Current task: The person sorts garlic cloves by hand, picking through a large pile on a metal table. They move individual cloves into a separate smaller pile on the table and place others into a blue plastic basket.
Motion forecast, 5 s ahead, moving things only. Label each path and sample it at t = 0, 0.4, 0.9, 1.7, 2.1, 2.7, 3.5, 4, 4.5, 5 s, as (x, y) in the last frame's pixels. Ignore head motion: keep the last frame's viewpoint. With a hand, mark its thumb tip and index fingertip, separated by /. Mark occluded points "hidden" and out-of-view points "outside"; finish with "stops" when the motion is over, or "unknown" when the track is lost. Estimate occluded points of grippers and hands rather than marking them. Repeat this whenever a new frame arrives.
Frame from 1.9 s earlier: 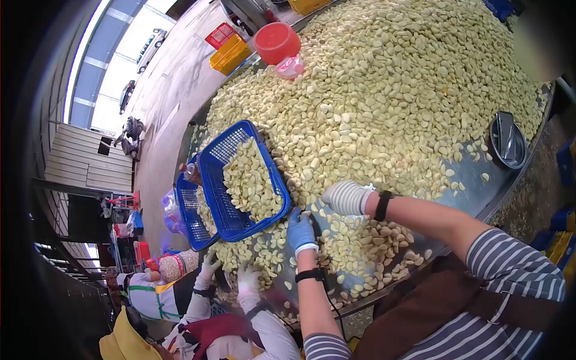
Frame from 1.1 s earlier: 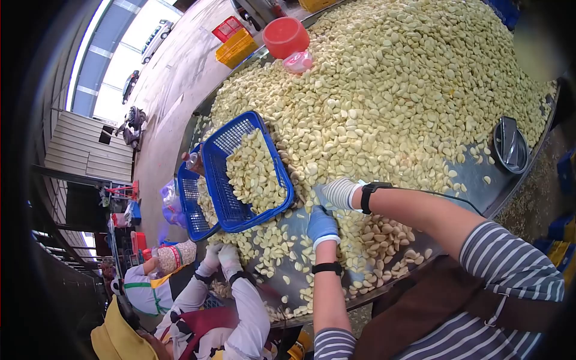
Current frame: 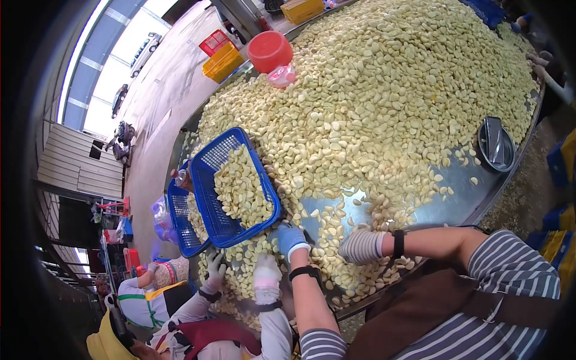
handful of garlic cloves: (309, 253) (316, 248) (312, 253) (307, 260) (297, 251) (275, 243) (235, 227) hidden hidden hidden
left hand: (292, 225)/(285, 227) (310, 237)/(312, 233) (317, 239)/(316, 236) (299, 250)/(305, 245) (289, 234)/(292, 233) (365, 254)/(369, 255) (212, 236)/(223, 226) (331, 253)/(325, 248) (374, 252)/(367, 248) (369, 273)/(369, 268)
right hand: (355, 254)/(354, 251) (339, 197)/(336, 194) (335, 200)/(334, 195) (337, 220)/(336, 217) (344, 220)/(345, 215) (331, 224)/(328, 219) (219, 185)/(222, 161) (385, 241)/(389, 236) (360, 252)/(362, 248) (428, 251)/(435, 247)

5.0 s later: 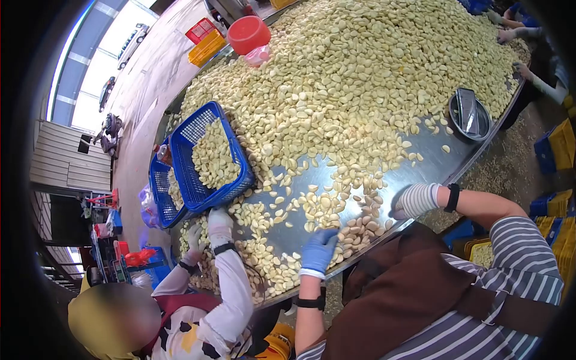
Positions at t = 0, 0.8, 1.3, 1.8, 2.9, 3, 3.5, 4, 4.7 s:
left hand: (335, 237)/(334, 231) (312, 219)/(306, 216) (320, 208)/(323, 204) (342, 202)/(349, 200) (344, 169)/(341, 162) (327, 174)/(324, 169) (309, 197)/(310, 192) (336, 170)/(342, 170) (352, 176)/(342, 170)
right hand: (395, 215)/(404, 212) (398, 217)/(400, 208) (376, 215)/(373, 212) (379, 210)/(375, 204) (375, 162)/(373, 156) (379, 179)/(378, 172) (361, 169)/(361, 167) (388, 176)/(389, 170) (378, 169)/(378, 163)

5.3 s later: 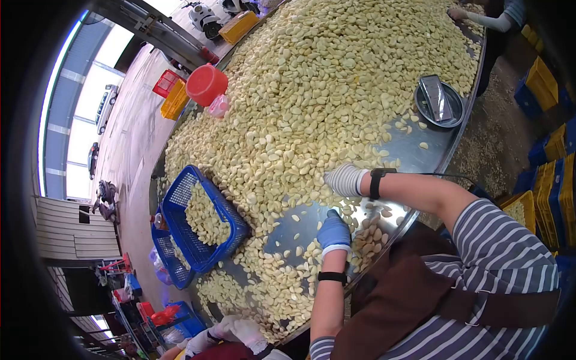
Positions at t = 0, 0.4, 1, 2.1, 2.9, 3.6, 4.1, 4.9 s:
left hand: (338, 220)/(334, 218) (336, 224)/(338, 225) (330, 232)/(329, 228) (279, 311)/(281, 306) (285, 300)/(284, 298) (310, 281)/(314, 275) (335, 287)/(332, 279) (307, 293)/(303, 292)
right hand: (337, 183)/(335, 180) (355, 191)/(352, 189) (329, 227)/(334, 226) (343, 258)/(340, 253) (300, 277)/(299, 272) (309, 276)/(316, 274) (321, 290)/(330, 284) (323, 267)/(323, 264)

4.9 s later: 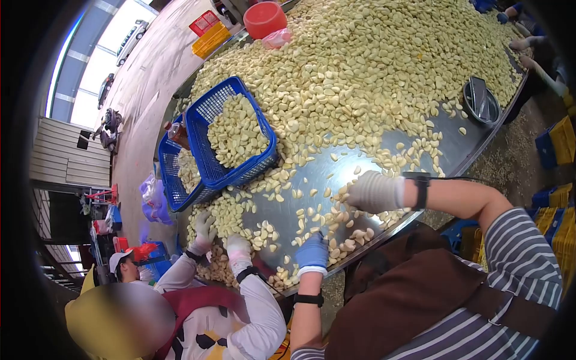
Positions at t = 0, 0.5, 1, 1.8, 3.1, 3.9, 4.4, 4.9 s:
handful of garlic cloves: hidden hidden (332, 227) (336, 206) (325, 219) (378, 201) (359, 197) hidden
left hand: (326, 238)/(320, 237) (328, 232)/(326, 233) (322, 216)/(329, 208) (335, 183)/(336, 185) (319, 197)/(321, 200) (373, 182)/(381, 185) (352, 186)/(358, 178) (273, 152)/(281, 141)
right hand: (363, 204)/(362, 202) (338, 207)/(337, 204) (383, 144)/(376, 150) (397, 154)/(393, 151) (384, 138)/(381, 143) (380, 163)/(384, 157) (379, 169)/(378, 162) (388, 188)/(384, 184)

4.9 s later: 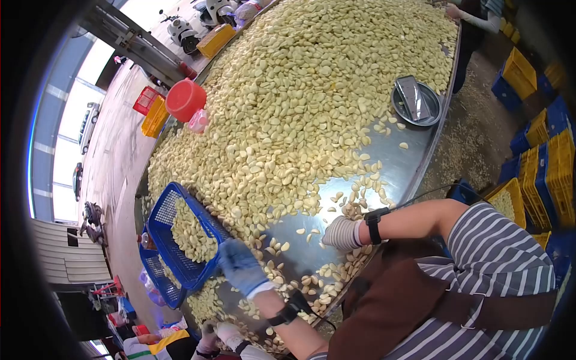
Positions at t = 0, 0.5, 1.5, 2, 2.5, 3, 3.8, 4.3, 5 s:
small pile of brownish garlic cloves: (355, 246) (355, 246) (366, 225) hidden hidden hidden hidden hidden hidden
left hand: (220, 257)/(223, 246) (318, 232)/(318, 229) (376, 241)/(381, 233) (322, 244)/(323, 239) (391, 207)/(399, 201) (347, 215)/(343, 210) (318, 233)/(320, 229) (313, 230)/(312, 224) (326, 226)/(329, 220)
right hand: (339, 242)/(335, 240) (349, 200)/(352, 194) (351, 189)/(357, 181) (388, 216)/(394, 209) (398, 188)/(403, 183) (396, 196)/(403, 192) (315, 215)/(308, 211) (320, 229)/(314, 226) (332, 209)/(328, 206)

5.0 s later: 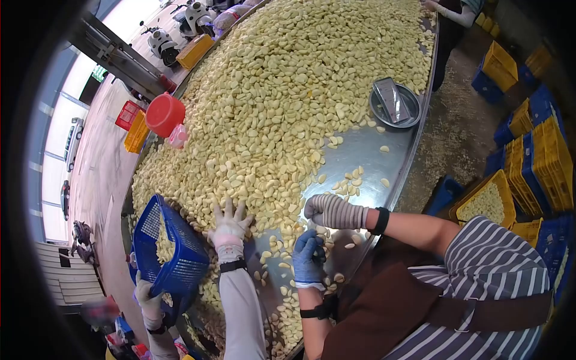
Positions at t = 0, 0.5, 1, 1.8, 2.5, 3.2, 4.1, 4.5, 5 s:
handful of garlic cloves: hidden hidden hidden (299, 272) (289, 282) (278, 291) hidden hidden hidden
left hand: (311, 237)/(313, 230) (303, 224)/(294, 210) (272, 265)/(254, 260) (284, 257)/(293, 252) (282, 284)/(282, 283) (267, 288)/(272, 283) (280, 295)/(278, 296) (243, 265)/(242, 268) (284, 277)/(281, 277)
right hand: (315, 220)/(310, 217) (360, 177)/(365, 173) (350, 184)/(348, 175) (311, 214)/(307, 211) (302, 234)/(299, 233) (311, 233)/(298, 229) (290, 275)/(274, 273) (285, 246)/(263, 237) (288, 216)/(268, 207)

